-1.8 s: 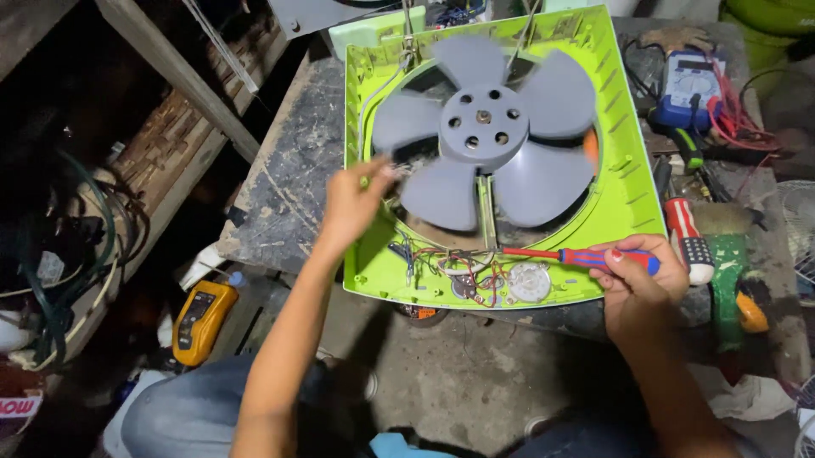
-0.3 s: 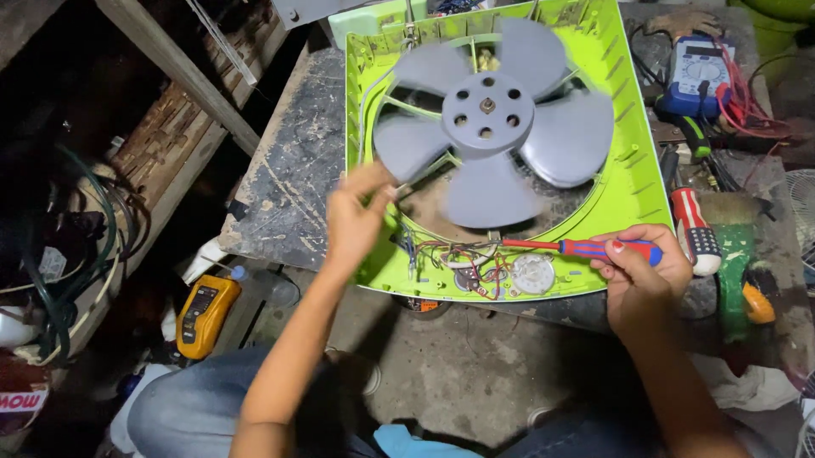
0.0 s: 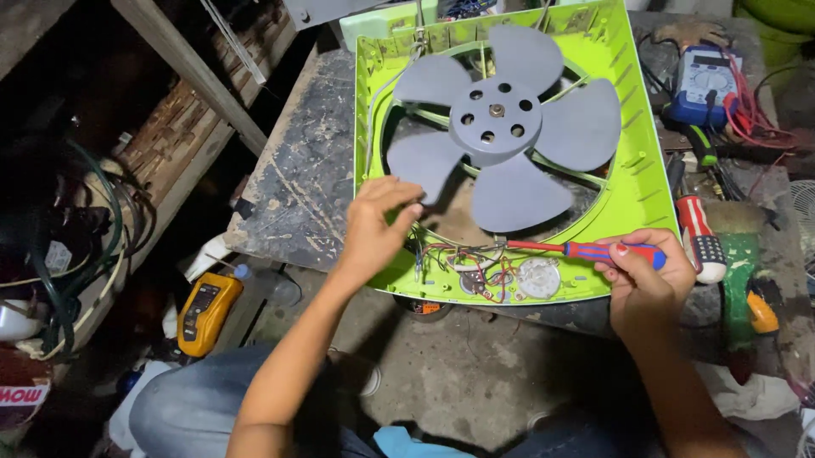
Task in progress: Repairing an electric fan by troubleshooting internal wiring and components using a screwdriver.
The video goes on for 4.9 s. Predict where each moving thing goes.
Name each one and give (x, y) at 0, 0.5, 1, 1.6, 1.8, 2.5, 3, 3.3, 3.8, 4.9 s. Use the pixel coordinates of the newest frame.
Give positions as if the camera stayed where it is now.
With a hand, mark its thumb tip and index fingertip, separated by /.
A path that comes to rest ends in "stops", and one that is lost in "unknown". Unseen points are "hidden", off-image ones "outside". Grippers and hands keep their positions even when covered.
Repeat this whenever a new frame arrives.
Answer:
red and blue screwdriver: (591, 252) (592, 254) (589, 252) (553, 260) (552, 263) (638, 256) (625, 258) stops
bundle of thin colored fan wires: (474, 265) (474, 265) (477, 261) (475, 264) (475, 264) (477, 260) (472, 258) (467, 256) (469, 242) (463, 257)
left hand: (419, 207)/(423, 190) (402, 171)/(363, 129) (471, 254)/(451, 234) (457, 254)/(455, 246) (457, 251)/(455, 247) (460, 252)/(451, 249) (447, 268)/(454, 243) (455, 259)/(456, 240) (461, 243)/(457, 245) (452, 255)/(456, 245)
right hand: (617, 248)/(627, 242) (616, 249)/(627, 246) (615, 247)/(627, 245) (567, 261)/(583, 258) (560, 266)/(581, 267) (650, 266)/(668, 256) (511, 264)/(513, 255) (475, 289)/(479, 250) (477, 252)/(478, 243) (474, 269)/(477, 253)

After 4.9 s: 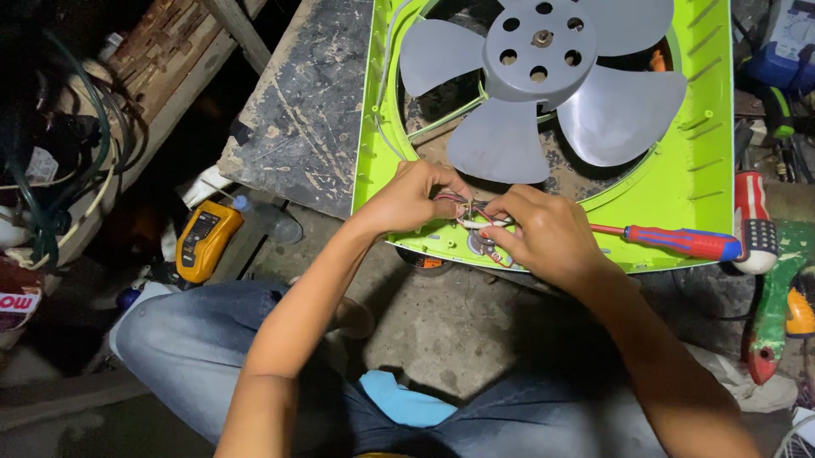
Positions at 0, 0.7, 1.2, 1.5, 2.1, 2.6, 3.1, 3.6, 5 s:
left hand: (462, 213)/(468, 203) (461, 223)/(467, 208) (462, 223)/(467, 210) (453, 211)/(466, 209) (463, 210)/(472, 203) (466, 196)/(470, 200) (456, 184)/(472, 180) (449, 182)/(466, 180) (408, 216)/(413, 211)
right hand: (485, 231)/(491, 214) (490, 213)/(488, 206) (465, 210)/(473, 206) (480, 204)/(479, 205) (541, 177)/(539, 181) (553, 189)/(550, 194) (545, 197)/(543, 200) (524, 208)/(514, 195) (501, 229)/(509, 223)

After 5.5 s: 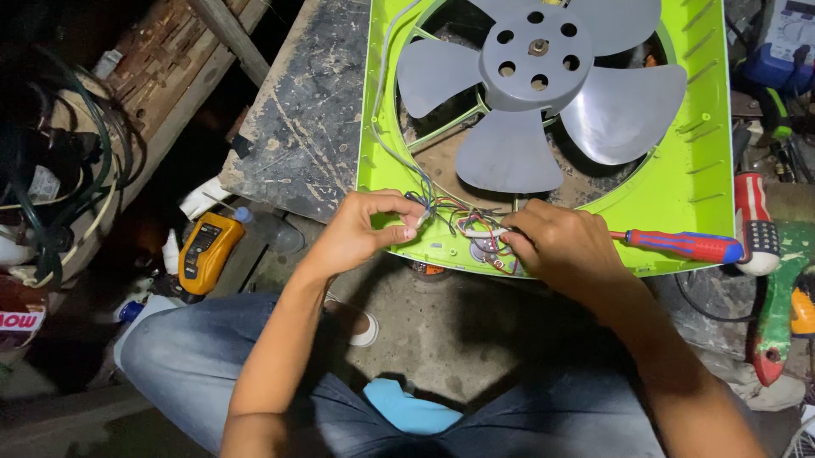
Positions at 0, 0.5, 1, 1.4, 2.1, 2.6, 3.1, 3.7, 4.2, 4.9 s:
bundle of thin colored fan wires: (471, 223) (472, 223) (475, 224) (474, 224) (478, 224) (486, 215) (488, 216) (486, 220) (481, 221) (488, 221)
left hand: (419, 234)/(426, 218) (427, 219)/(428, 204) (442, 188)/(442, 188) (439, 186)/(439, 190) (468, 238)/(474, 202) (476, 211)/(468, 208) (478, 216)/(467, 204) (474, 205)/(469, 202) (471, 235)/(473, 216) (478, 220)/(481, 215)

